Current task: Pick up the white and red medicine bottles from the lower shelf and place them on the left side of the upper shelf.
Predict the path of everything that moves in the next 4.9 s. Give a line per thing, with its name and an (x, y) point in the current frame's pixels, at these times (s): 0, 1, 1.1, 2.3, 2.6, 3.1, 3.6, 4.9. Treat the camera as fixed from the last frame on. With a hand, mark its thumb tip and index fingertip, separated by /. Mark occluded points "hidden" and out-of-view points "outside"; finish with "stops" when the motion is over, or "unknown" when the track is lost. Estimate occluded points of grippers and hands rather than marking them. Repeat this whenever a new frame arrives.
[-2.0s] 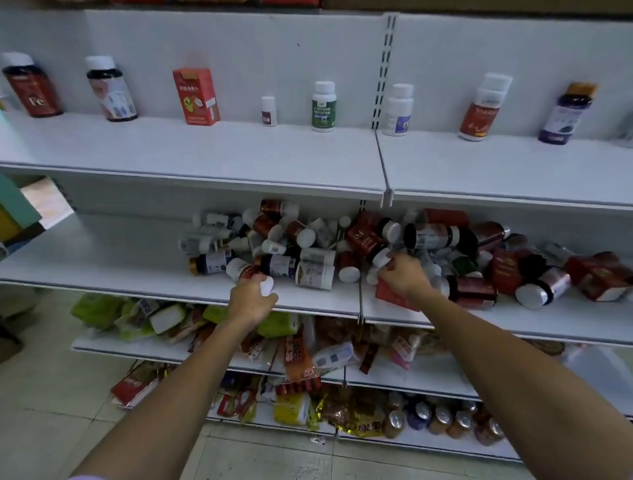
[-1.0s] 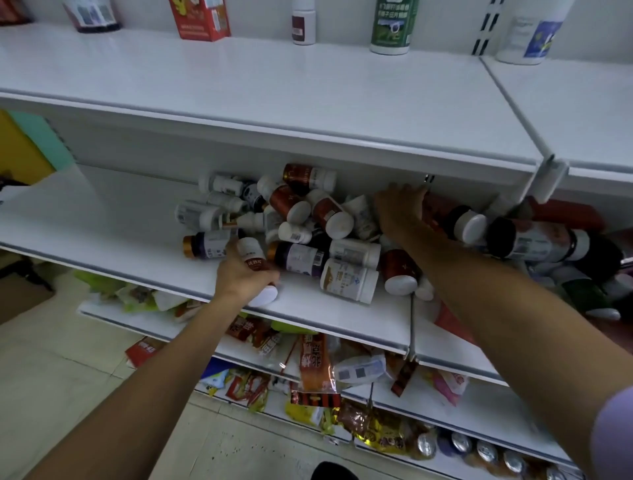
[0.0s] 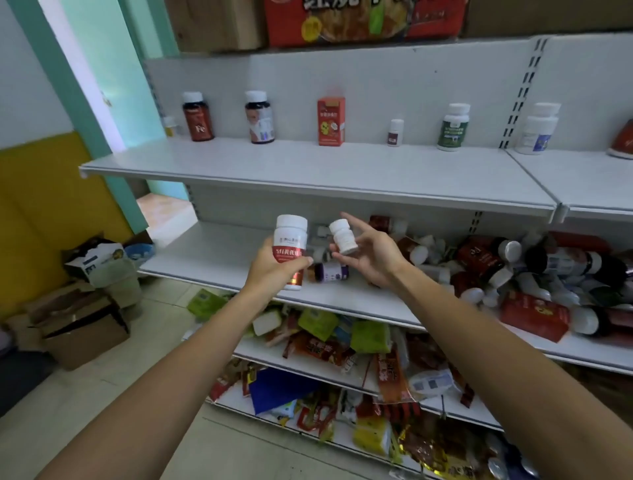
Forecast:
white bottle with red label: (290, 249) (220, 181) (214, 175) (95, 120) (116, 127) (116, 123) (179, 112) outside
small white bottle with yellow label: (342, 236) (271, 161) (263, 151) (135, 116) (137, 116) (126, 113) (116, 108) hidden
left hand: (311, 258)/(290, 241) (240, 184)/(219, 172) (237, 175)/(217, 168) (108, 126)/(97, 116) (124, 130)/(117, 121) (123, 125)/(116, 116) (183, 116)/(187, 109) outside
right hand: (355, 243)/(340, 217) (279, 166)/(276, 154) (272, 154)/(266, 146) (162, 133)/(169, 119) (176, 134)/(179, 119) (172, 136)/(174, 122) (230, 123)/(243, 112) outside

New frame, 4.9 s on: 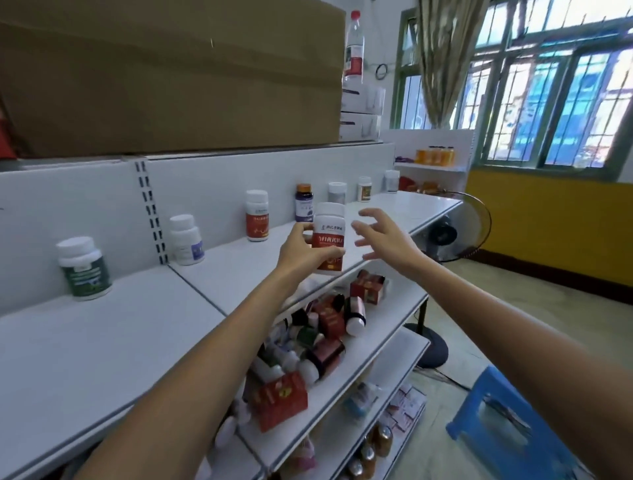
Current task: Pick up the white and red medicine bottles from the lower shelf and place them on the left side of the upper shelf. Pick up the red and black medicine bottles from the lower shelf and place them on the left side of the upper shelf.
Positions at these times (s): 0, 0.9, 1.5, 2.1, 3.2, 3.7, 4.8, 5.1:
white bottle with red label: (328, 238) (279, 213) stops
dark bottle with pink and white label: (355, 315) (355, 315) (355, 315) (355, 315) (357, 315) (354, 322) outside hidden
left hand: (344, 247)/(321, 225) (304, 250)/(290, 242) (308, 245)/(299, 239) (368, 295)/(364, 286) (326, 329)/(331, 351) (331, 340)/(323, 359) unknown
right hand: (350, 221)/(355, 210) (281, 218)/(278, 187) (284, 216)/(283, 176) (375, 247)/(367, 228) (367, 301)/(348, 292) (369, 320)/(344, 307) outside unknown

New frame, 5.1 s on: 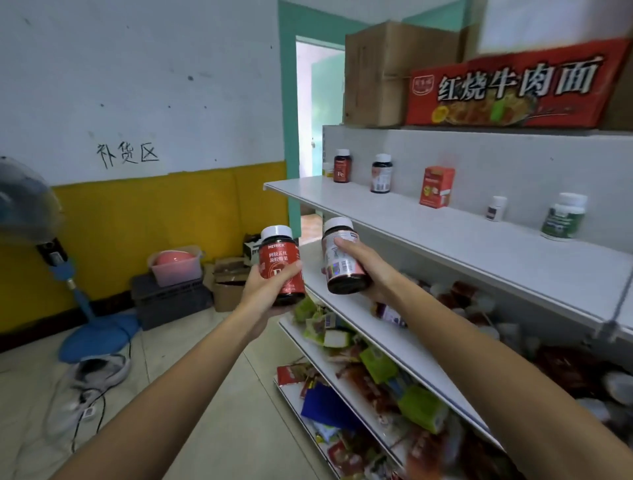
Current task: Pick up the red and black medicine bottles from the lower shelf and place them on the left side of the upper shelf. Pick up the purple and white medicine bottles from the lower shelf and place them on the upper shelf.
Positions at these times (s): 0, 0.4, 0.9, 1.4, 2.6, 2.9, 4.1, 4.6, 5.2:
dark bottle with red Fe label: (281, 265) (289, 190) (324, 166) (355, 171) stops
dark bottle with pink and white label: (343, 256) (334, 180) (370, 164) (392, 175) stops
purple bottle with orange cap: (390, 314) (390, 314) (390, 314) (390, 314) (390, 314) (390, 314) (393, 314) (375, 304) (333, 259)
small white bottle with yellow label: hidden hidden hidden hidden hidden hidden (432, 299) (392, 278) (328, 248)
left hand: (302, 264)/(284, 260) (305, 195)/(289, 187) (332, 166)/(323, 164) (357, 177)/(347, 169) (348, 226)/(359, 224) (353, 268)/(363, 263) (381, 318)/(391, 304) (374, 308)/(377, 294) (336, 246)/(339, 248)
right hand: (331, 244)/(327, 247) (326, 173)/(325, 173) (357, 160)/(369, 158) (377, 170)/(405, 167) (402, 215)/(423, 199) (418, 271)/(438, 262) (441, 321)/(459, 321) (426, 296)/(423, 298) (369, 270)/(384, 267)

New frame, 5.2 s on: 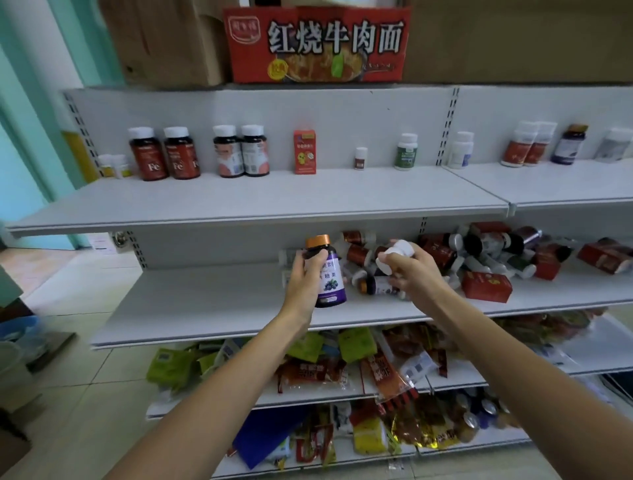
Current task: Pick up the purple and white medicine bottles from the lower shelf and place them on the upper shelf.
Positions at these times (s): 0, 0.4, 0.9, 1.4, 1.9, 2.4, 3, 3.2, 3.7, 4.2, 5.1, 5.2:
purple bottle with orange cap: (324, 271) (160, 214) (11, 179) (19, 180) (163, 169) (499, 218) outside outside outside (586, 146) stops
small white bottle with yellow label: (395, 256) (192, 182) (66, 171) (55, 160) (51, 156) hidden hidden hidden hidden hidden hidden hidden
left hand: (326, 254)/(327, 255) (159, 193)/(159, 197) (27, 175)/(11, 166) (38, 182)/(23, 170) (178, 179)/(167, 161) (506, 252)/(494, 222) outside outside (630, 165)/(628, 161) (618, 176)/(605, 172) outside outside
right hand: (379, 257)/(385, 246) (212, 182)/(226, 176) (95, 187)/(109, 170) (88, 182)/(109, 162) (190, 159)/(198, 160) (479, 217)/(506, 200) outside outside outside (585, 155)/(596, 124) outside outside

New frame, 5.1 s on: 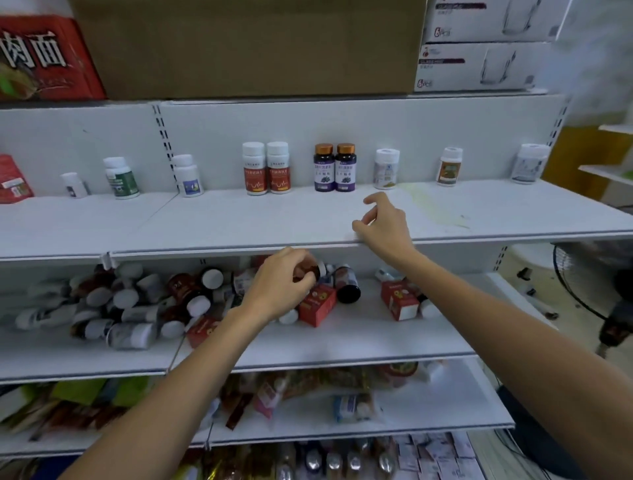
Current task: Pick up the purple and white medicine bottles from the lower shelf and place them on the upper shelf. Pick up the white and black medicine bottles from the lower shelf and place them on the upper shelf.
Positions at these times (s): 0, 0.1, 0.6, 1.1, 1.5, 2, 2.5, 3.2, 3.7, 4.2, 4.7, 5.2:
small white bottle with yellow label: hidden (386, 276) (386, 276) (386, 276) (387, 278) (373, 271) (248, 315) outside outside outside outside outside
dark bottle with pink and white label: (423, 302) (423, 302) (423, 302) (418, 288) (422, 286) (425, 268) (303, 309) outside outside outside outside outside
left hand: (310, 271)/(316, 262) (314, 289)/(320, 282) (341, 325)/(342, 312) (371, 285)/(375, 279) (379, 283)/(391, 270) (382, 272)/(375, 271) (265, 317)/(252, 302) outside outside outside outside outside
right hand: (356, 221)/(364, 201) (367, 237)/(371, 221) (430, 307)/(435, 297) (418, 292)/(423, 284) (425, 291)/(428, 277) (416, 264)/(427, 260) (299, 292)/(296, 291) outside outside outside outside outside

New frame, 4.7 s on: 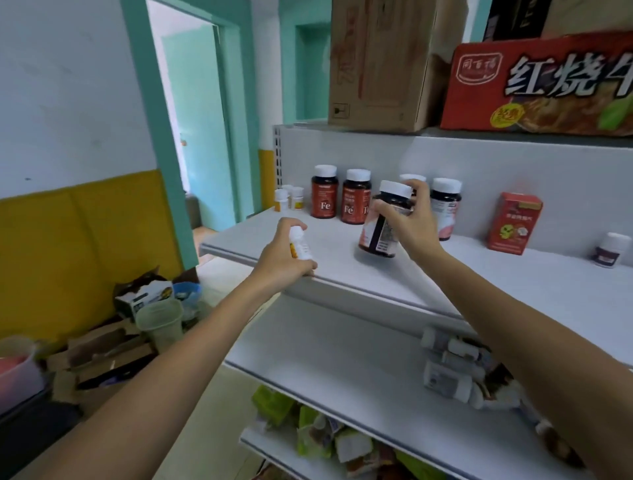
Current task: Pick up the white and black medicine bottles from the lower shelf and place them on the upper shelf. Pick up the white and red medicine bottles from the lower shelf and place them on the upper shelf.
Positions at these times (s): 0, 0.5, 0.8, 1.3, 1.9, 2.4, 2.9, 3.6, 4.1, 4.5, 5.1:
small white bottle with yellow label: (300, 245) (313, 218) (294, 199) (290, 205) stops
dark bottle with pink and white label: (386, 219) (402, 215) stops
white jar with pale label: (448, 382) (448, 382) (448, 382) (448, 382) (448, 382) (448, 382) (448, 382) (448, 382) (448, 386) (467, 405) outside
white bottle with red label: hidden hidden hidden hidden hidden (545, 380) (545, 380) (545, 380) (549, 379) (564, 423) outside
left hand: (317, 265)/(306, 227) (318, 231)/(317, 206) (299, 209)/(295, 191) (293, 217)/(289, 197) (298, 215)/(283, 196) (272, 227)/(270, 221) (309, 335)/(314, 319) (445, 411)/(445, 386) (444, 396)/(443, 368) (470, 406)/(468, 405) outside
right hand: (377, 203)/(400, 184) (390, 204)/(412, 185) (334, 196)/(349, 183) (273, 236)/(290, 232) (273, 236)/(291, 231) (281, 243)/(293, 249) (366, 375)/(371, 333) (547, 459)/(558, 432) (536, 388)/(571, 368) (545, 421)/(560, 418) outside

